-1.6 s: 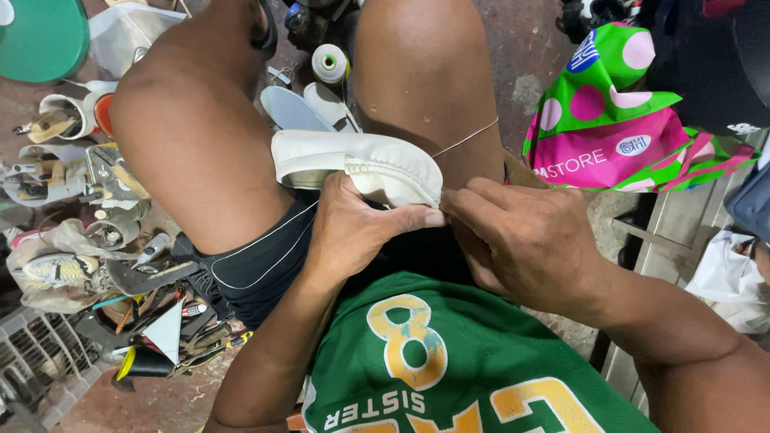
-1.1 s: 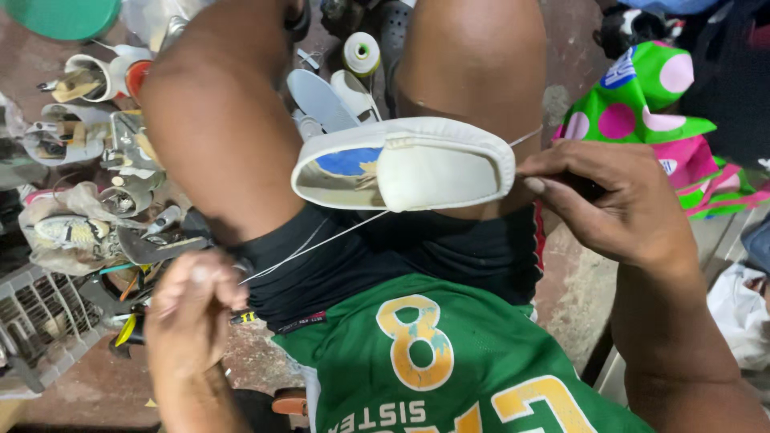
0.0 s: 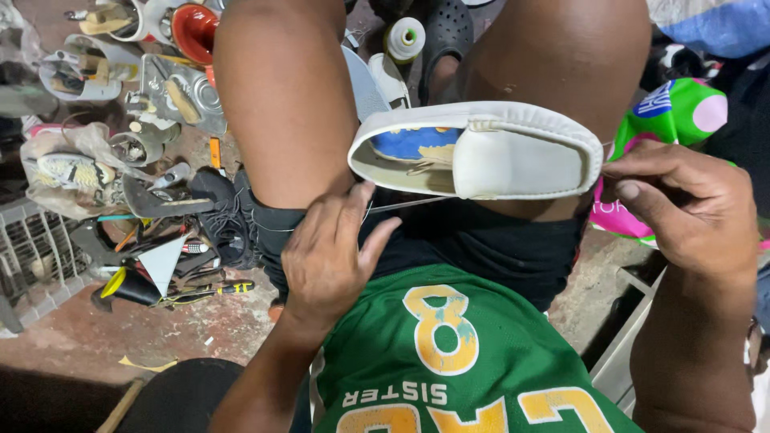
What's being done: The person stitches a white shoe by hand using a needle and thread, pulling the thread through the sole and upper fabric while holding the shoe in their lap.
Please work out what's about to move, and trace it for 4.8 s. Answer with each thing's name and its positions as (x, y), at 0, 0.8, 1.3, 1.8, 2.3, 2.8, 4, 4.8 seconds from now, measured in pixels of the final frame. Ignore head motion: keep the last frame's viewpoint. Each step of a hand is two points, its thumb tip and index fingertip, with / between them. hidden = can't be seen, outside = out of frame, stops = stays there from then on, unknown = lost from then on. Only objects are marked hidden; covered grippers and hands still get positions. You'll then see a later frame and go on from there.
white loafer shoe: (474, 152) (469, 151) (466, 157) (455, 159) (452, 156) (442, 157) (495, 156) (512, 155)
stitching awl needle: (611, 178) (610, 173) hidden hidden hidden hidden (572, 195) hidden
white thread: (403, 204) (458, 208) (456, 218) (445, 219) (576, 137) (562, 171) (544, 147) (568, 227)
left hand: (393, 224)/(363, 193) (452, 177)/(479, 142) (459, 188)/(494, 155) (463, 192)/(496, 169) (453, 189)/(473, 175) (408, 173)/(419, 155) (452, 149)/(456, 86) (576, 257)/(651, 138)
right hand: (618, 181)/(608, 164) (647, 192)/(616, 167) (604, 185)/(604, 171) (590, 198)/(586, 184) (580, 193)/(597, 183) (595, 176)/(658, 185) (539, 223)/(540, 182) (565, 209)/(571, 196)

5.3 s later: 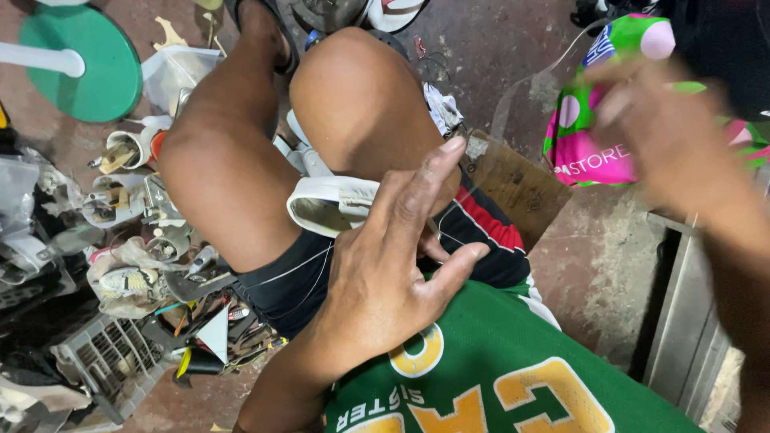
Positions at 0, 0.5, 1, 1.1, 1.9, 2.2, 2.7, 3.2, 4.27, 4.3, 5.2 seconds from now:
white loafer shoe: (355, 207) (334, 205) (371, 205) (370, 201) (379, 205) (373, 211) (349, 213) (361, 218) (362, 215) (363, 215) (340, 209)
stitching awl needle: hidden hidden (480, 187) (480, 191) (479, 189) (468, 208) (431, 214) hidden (444, 212) (443, 207) hidden
white thread: (505, 102) (464, 215) (359, 263) (348, 258) (373, 243) (458, 209) (451, 218) (441, 231) hidden hidden (443, 182)
left hand: (480, 256)/(450, 143) (414, 249)/(394, 186) (333, 286)/(312, 307) (300, 283)/(286, 322) (363, 234)/(356, 234) (355, 221)/(345, 235) (332, 227)/(340, 237) (360, 237)/(355, 220) (366, 270)/(386, 209) (362, 272)/(385, 210) (352, 266)/(358, 197)
right hand: (597, 118)/(579, 98) (490, 226)/(459, 180) (442, 222)/(437, 165) (443, 219)/(439, 165) (448, 212)/(444, 163) (449, 254)/(436, 159) (405, 276)/(405, 186) (447, 229)/(462, 222) (462, 199)/(440, 222) (466, 196)/(439, 217) (432, 266)/(386, 236)

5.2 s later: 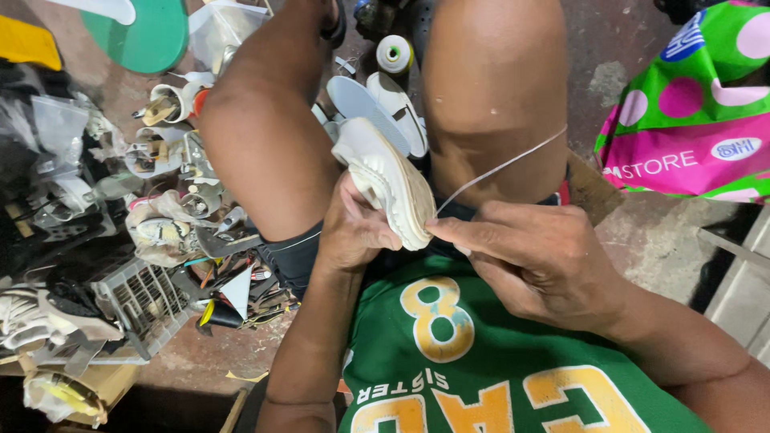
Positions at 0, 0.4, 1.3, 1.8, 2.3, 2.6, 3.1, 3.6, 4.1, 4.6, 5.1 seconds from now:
white loafer shoe: (385, 183) (386, 169) (407, 173) (408, 169) (410, 164) (394, 169) (397, 170) (394, 166) (404, 174) (406, 169) (401, 168)
white thread: (493, 170) (493, 170) (356, 221) (360, 234) (355, 221) (527, 151) (336, 265) (338, 257) (516, 183) (522, 180) (520, 190)
left hand: (393, 244)/(403, 172) (453, 222)/(446, 199) (297, 228)/(312, 235) (315, 273)/(285, 252) (302, 235)/(312, 239) (384, 182)/(394, 174) (406, 199)/(437, 173) (408, 196)/(439, 176) (399, 194)/(415, 187) (384, 186)/(384, 171) (495, 213)/(492, 150)
right hand: (478, 253)/(436, 217) (501, 241)/(474, 206) (539, 203)/(524, 182) (540, 193)/(524, 184) (564, 189)/(538, 168) (551, 189)/(524, 166) (538, 191)/(517, 180) (521, 187)/(517, 181) (511, 191)/(577, 187) (511, 194)/(567, 188) (506, 201)/(540, 190)

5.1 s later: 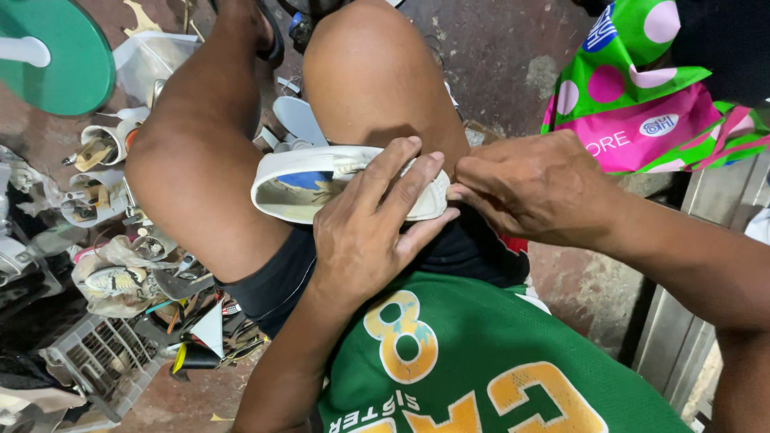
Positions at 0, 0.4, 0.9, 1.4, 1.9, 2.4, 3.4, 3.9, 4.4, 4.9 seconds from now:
white loafer shoe: (346, 183) (343, 194) (339, 195) (338, 197) (332, 203) (346, 196) (346, 207) (338, 212) (352, 211) (359, 187)
stitching awl needle: hidden hidden hidden hidden hidden hidden (701, 73) (603, 146) (496, 225) (486, 181)
white thread: (468, 188) (467, 196) (458, 197) (460, 197) (457, 179) (414, 240) (498, 150) (539, 228) (465, 232) (332, 240)
left hand: (446, 214)/(431, 155) (453, 242)/(423, 174) (446, 235)/(459, 200) (457, 226)/(451, 198) (446, 227)/(435, 224) (409, 253)/(417, 221) (494, 274)/(478, 170) (492, 259)/(454, 154) (298, 263)/(254, 222) (298, 247)/(282, 294)
right hand: (456, 201)/(486, 186) (499, 202)/(530, 195) (484, 208)/(507, 207) (485, 203)/(503, 208) (460, 279)/(466, 244) (427, 242)/(441, 228) outside/(706, 5) (512, 220)/(501, 187) (461, 267)/(462, 196) (446, 214)/(446, 157)

